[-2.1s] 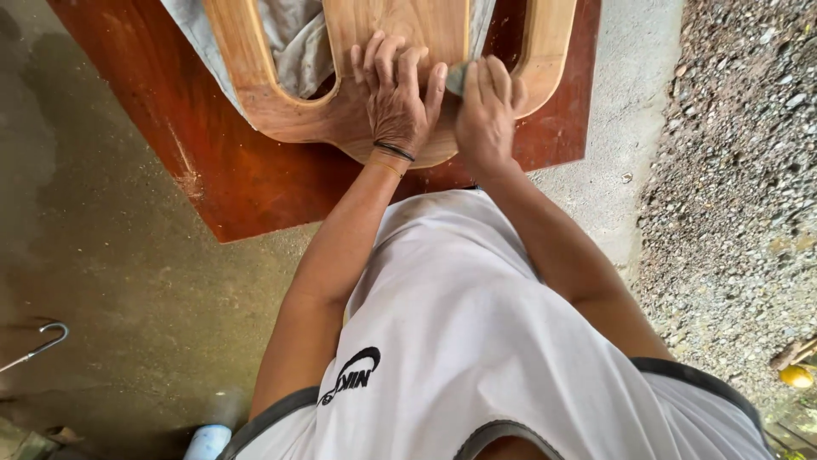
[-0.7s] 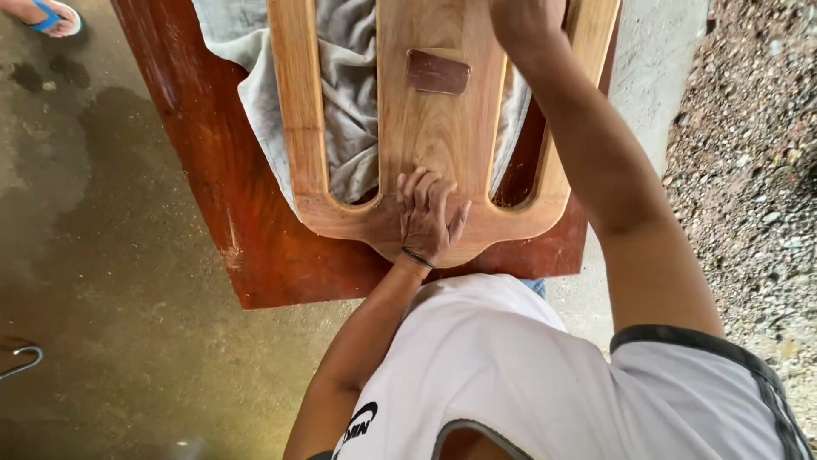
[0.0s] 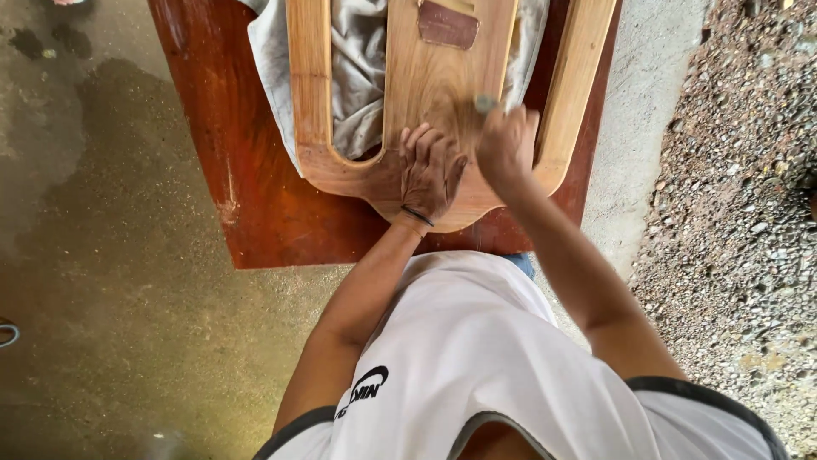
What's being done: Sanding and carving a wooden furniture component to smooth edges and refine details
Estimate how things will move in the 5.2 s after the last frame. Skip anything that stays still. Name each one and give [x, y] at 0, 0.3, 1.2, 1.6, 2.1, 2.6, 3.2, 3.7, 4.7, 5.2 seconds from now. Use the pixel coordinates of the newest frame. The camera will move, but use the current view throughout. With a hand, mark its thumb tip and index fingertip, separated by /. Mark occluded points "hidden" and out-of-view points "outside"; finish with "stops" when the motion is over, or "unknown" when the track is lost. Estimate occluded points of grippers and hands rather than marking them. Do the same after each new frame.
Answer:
gray triangular metal scraper: [485, 103] [497, 180] [498, 31] [498, 102] [499, 186] outside [536, 163] [544, 134] [512, 99] [512, 99]
left hand: [463, 158]/[453, 141] [463, 160]/[452, 145] [466, 152]/[450, 136] [464, 155]/[453, 137] [466, 157]/[458, 143] [464, 145]/[453, 131] [460, 133]/[430, 107] [373, 188]/[362, 163] [393, 184]/[371, 149] [395, 163]/[371, 131]
right hand: [500, 123]/[492, 120] [523, 201]/[509, 176] [504, 49]/[508, 57] outside [528, 193]/[518, 180] outside [552, 169]/[534, 160] [540, 147]/[542, 149] unknown

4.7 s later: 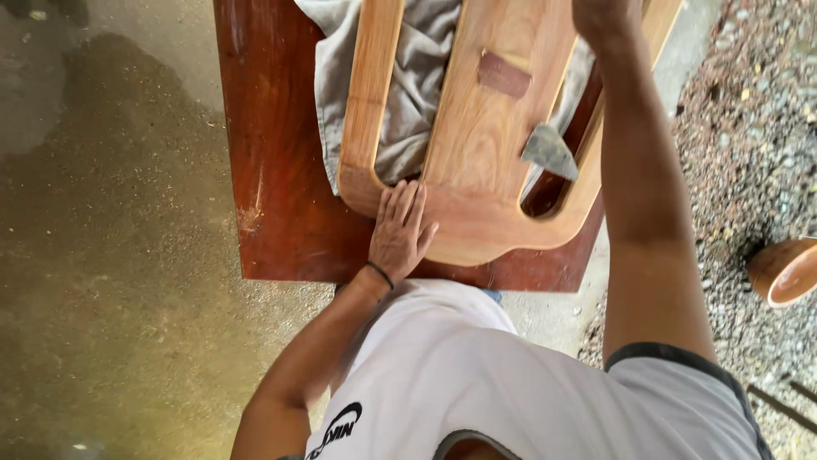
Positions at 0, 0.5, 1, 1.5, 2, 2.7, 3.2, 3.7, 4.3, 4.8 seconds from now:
black-handled chisel: hidden hidden outside [496, 149] [494, 153] [475, 139] [467, 136] [465, 146] [470, 149] [463, 160]
left hand: [438, 221]/[425, 186] [445, 202]/[427, 170] [435, 190]/[432, 190] [442, 178]/[458, 174] [438, 173]/[451, 166] [433, 170]/[446, 177] [431, 172]/[443, 177] [426, 181]/[441, 181] [429, 179]/[441, 185] [423, 186]/[437, 189]

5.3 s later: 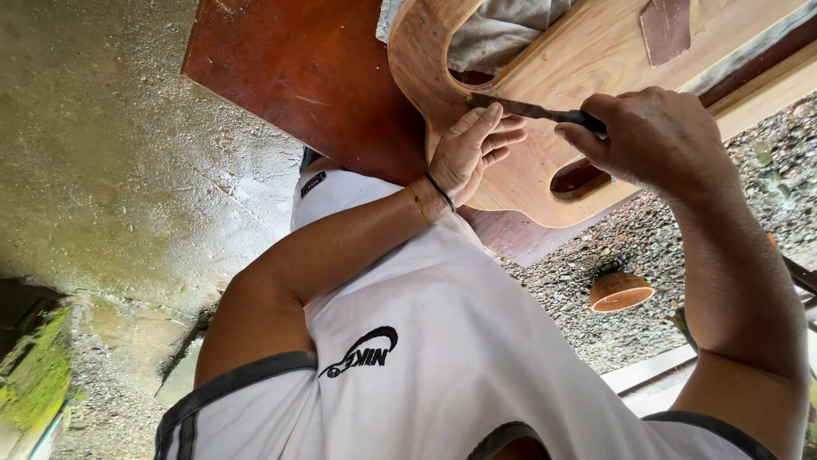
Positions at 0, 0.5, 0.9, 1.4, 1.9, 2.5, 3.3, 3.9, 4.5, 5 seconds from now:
black-handled chisel: [568, 116] [533, 126] [582, 140] [650, 148] [687, 143] [712, 131] [671, 182] [539, 118] [532, 97] [546, 78]
left hand: [496, 107]/[505, 120] [472, 104]/[480, 117] [463, 63]/[447, 54] [514, 154]/[524, 100] [500, 159]/[522, 103] [522, 144]/[549, 80] [568, 94]/[590, 22] [545, 50]/[565, 19] [560, 46]/outside [572, 31]/outside
right hand: [565, 131]/[603, 126] [526, 147]/[546, 147] [587, 173]/[588, 155] [634, 191]/[643, 162] [662, 196]/[688, 146] [695, 194]/[737, 140] [611, 212]/[625, 189] [514, 140]/[552, 121] [503, 121]/[543, 103] [519, 104]/[559, 84]

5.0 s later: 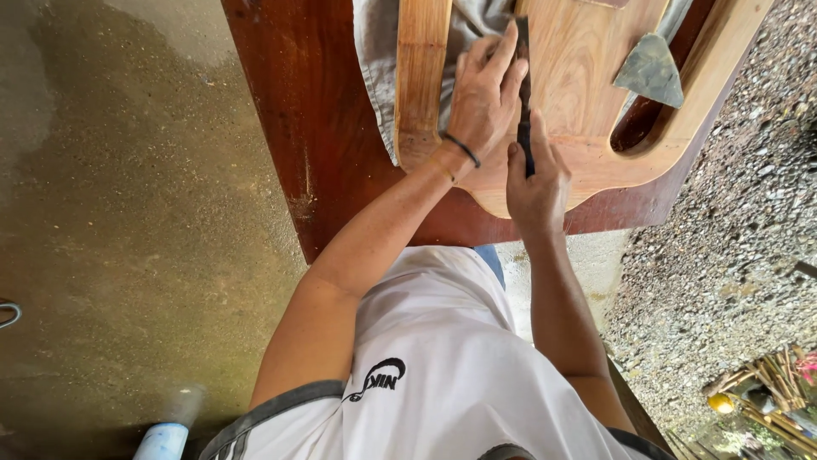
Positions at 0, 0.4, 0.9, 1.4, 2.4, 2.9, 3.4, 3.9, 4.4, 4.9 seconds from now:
black-handled chisel: [525, 115] [531, 117] [541, 143] [524, 133] [536, 130] [650, 48] outside outside outside outside
left hand: [520, 68]/[511, 25] [518, 57]/[512, 28] [513, 96]/[502, 67] [518, 87]/[508, 52] [527, 89]/[510, 49] [570, 36]/[574, 30] outside outside outside outside
right hand: [517, 148]/[537, 114] [520, 154]/[537, 116] [535, 168]/[547, 130] [520, 157]/[532, 119] [531, 154]/[540, 114] [649, 57]/[659, 56] outside outside outside outside

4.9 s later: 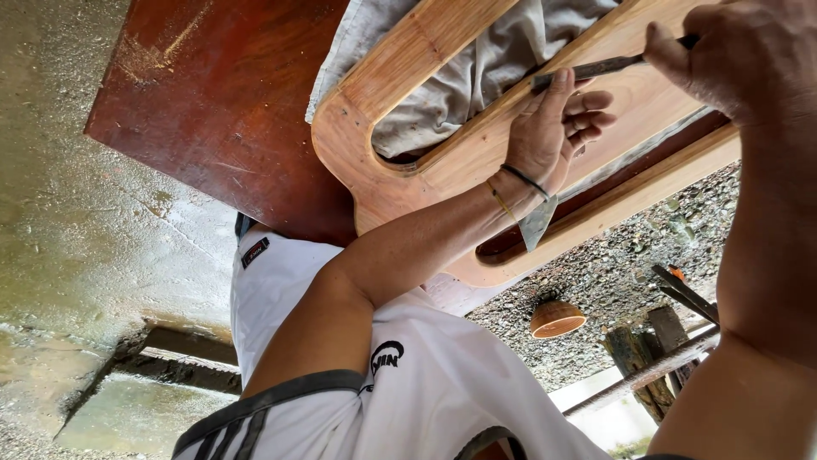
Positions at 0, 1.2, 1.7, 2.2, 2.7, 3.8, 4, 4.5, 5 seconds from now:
black-handled chisel: [640, 59] [623, 69] [613, 73] [597, 83] [557, 103] [653, 42] [631, 58] [590, 76] [629, 67]
left hand: [564, 72]/[581, 88] [551, 82]/[578, 98] [541, 95]/[577, 121] [529, 101]/[559, 124] [497, 120]/[521, 130] [577, 63]/[606, 73] [559, 77]/[590, 87] [526, 98]/[559, 104] [555, 87]/[583, 100]
right hand: [647, 31]/[711, 68] [641, 36]/[699, 69] [625, 42]/[683, 72] [611, 50]/[673, 76] [568, 68]/[621, 97] [673, 16]/[713, 29] [653, 23]/[707, 55] [601, 48]/[664, 79] [646, 31]/[703, 62]

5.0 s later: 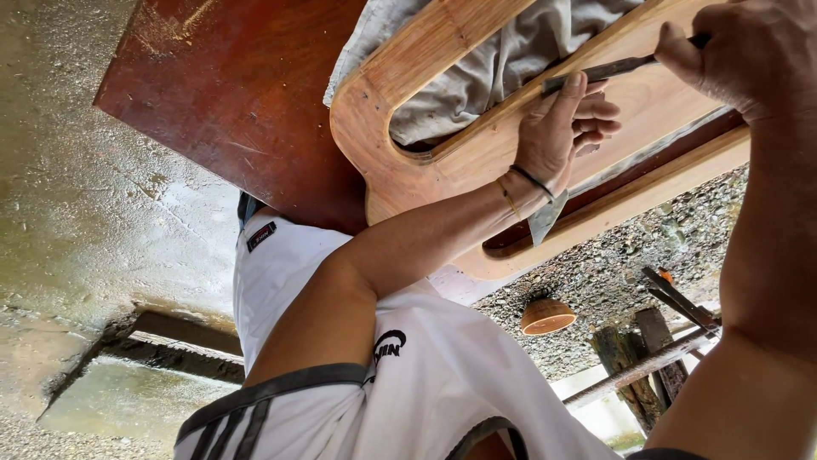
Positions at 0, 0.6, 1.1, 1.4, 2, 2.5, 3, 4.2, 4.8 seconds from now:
reddish-brown sandpaper piece: [585, 121] [585, 121] [585, 121] [585, 121] [585, 121] [585, 121] [563, 145] [533, 103] [497, 125]
black-handled chisel: [651, 59] [603, 80] [567, 101] [700, 86] [688, 112] [714, 111] [674, 149] stops
left hand: [577, 76]/[603, 91] [535, 97]/[566, 105] [504, 126]/[534, 131] [494, 171]/[495, 119] [625, 80]/[641, 41] [636, 64]/[652, 35] [446, 184]/[469, 160] [405, 88]/[453, 74] [416, 88]/[459, 60]
right hand: [663, 27]/[717, 60] [613, 43]/[660, 70] [568, 73]/[635, 103] [741, 56]/[713, 98] [675, 111]/[695, 118] [668, 131]/[695, 118] [563, 160]/[588, 157] [534, 91]/[533, 119] [498, 109]/[499, 135]

